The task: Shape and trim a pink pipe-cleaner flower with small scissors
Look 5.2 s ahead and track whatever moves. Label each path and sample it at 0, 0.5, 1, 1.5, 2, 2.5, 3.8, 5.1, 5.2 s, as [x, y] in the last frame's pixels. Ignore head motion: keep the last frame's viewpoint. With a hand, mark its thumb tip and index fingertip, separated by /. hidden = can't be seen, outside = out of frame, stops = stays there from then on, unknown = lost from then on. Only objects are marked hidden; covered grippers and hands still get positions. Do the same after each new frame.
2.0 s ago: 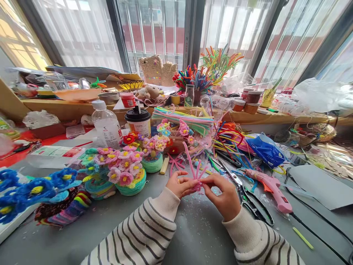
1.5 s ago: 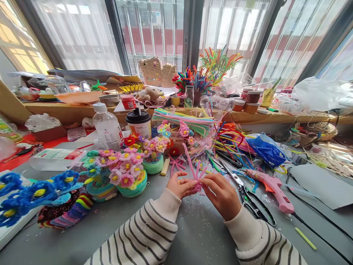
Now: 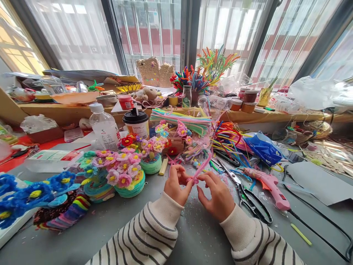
left hand: [195, 179]/[186, 172] [196, 180]/[187, 173] [199, 179]/[184, 172] [197, 178]/[180, 171] [202, 182]/[195, 181] [199, 181]/[195, 182] [201, 183]/[198, 181] [198, 179]/[193, 181] [197, 178]/[193, 180]
right hand: [199, 188]/[196, 180] [199, 183]/[196, 184] [199, 180]/[200, 186] [204, 177]/[202, 182] [203, 180]/[202, 184] [204, 180]/[202, 185] [202, 181]/[201, 176] [222, 168]/[220, 165] [224, 165]/[221, 164]

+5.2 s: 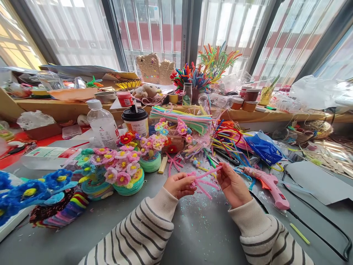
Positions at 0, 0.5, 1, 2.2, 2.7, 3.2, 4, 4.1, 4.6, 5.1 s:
left hand: [197, 177]/[192, 179] [199, 179]/[192, 181] [201, 183]/[192, 184] [197, 177]/[188, 173] [200, 183]/[190, 175] [198, 179]/[186, 173] [199, 179]/[185, 172] [198, 178]/[183, 172] [197, 177]/[183, 172] [195, 176]/[184, 173]
right hand: [225, 165]/[222, 163] [225, 165]/[223, 162] [226, 165]/[227, 162] [211, 175]/[207, 175] [215, 169]/[211, 169] [208, 178]/[205, 176] [206, 178]/[207, 178] [205, 179]/[206, 177] [205, 182]/[199, 180] [205, 183]/[197, 178]

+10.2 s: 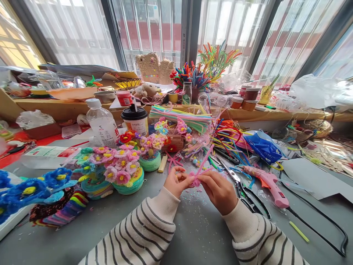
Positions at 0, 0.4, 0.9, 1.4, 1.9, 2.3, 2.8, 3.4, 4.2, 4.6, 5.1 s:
left hand: [196, 177]/[184, 171] [195, 176]/[183, 171] [194, 175]/[183, 171] [195, 178]/[189, 174] [195, 179]/[190, 177] [197, 176]/[185, 173] [198, 179]/[186, 173] [197, 176]/[183, 169] [198, 178]/[184, 170] [198, 179]/[184, 171] [200, 180]/[188, 171]
right hand: [201, 181]/[197, 179] [200, 183]/[195, 178] [200, 180]/[195, 177] [200, 181]/[196, 177] [200, 179]/[199, 182] [200, 179]/[203, 184] [201, 182]/[200, 184] [205, 175]/[203, 183] [202, 178]/[197, 177] [202, 178]/[197, 179] [205, 174]/[200, 173]

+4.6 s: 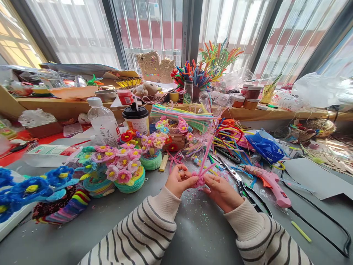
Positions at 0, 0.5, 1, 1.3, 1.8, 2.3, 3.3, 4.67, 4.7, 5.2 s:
left hand: [200, 178]/[186, 170] [201, 179]/[189, 170] [199, 175]/[197, 170] [201, 179]/[198, 177] [195, 173]/[193, 171] [199, 176]/[194, 177] [197, 173]/[195, 174] [198, 176]/[194, 175] stops
right hand: [204, 177]/[198, 178] [206, 173]/[202, 172] [203, 175]/[202, 178] [207, 174]/[205, 177] [205, 178]/[203, 175] [208, 176]/[206, 179] [207, 177]/[204, 173] [207, 177]/[203, 172] [208, 176]/[204, 172] [208, 181]/[199, 177]

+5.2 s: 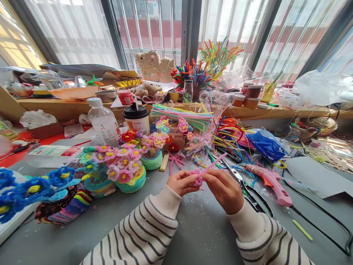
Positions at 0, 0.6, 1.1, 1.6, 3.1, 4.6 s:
left hand: [199, 176]/[194, 177] [201, 177]/[196, 179] [197, 179]/[203, 179] [197, 173]/[194, 173] [197, 175]/[196, 175] [202, 176]/[197, 175]
right hand: [209, 180]/[200, 176] [205, 180]/[201, 179] [203, 176]/[205, 182] [202, 179]/[203, 179] [204, 180]/[202, 176] [204, 175]/[203, 178]

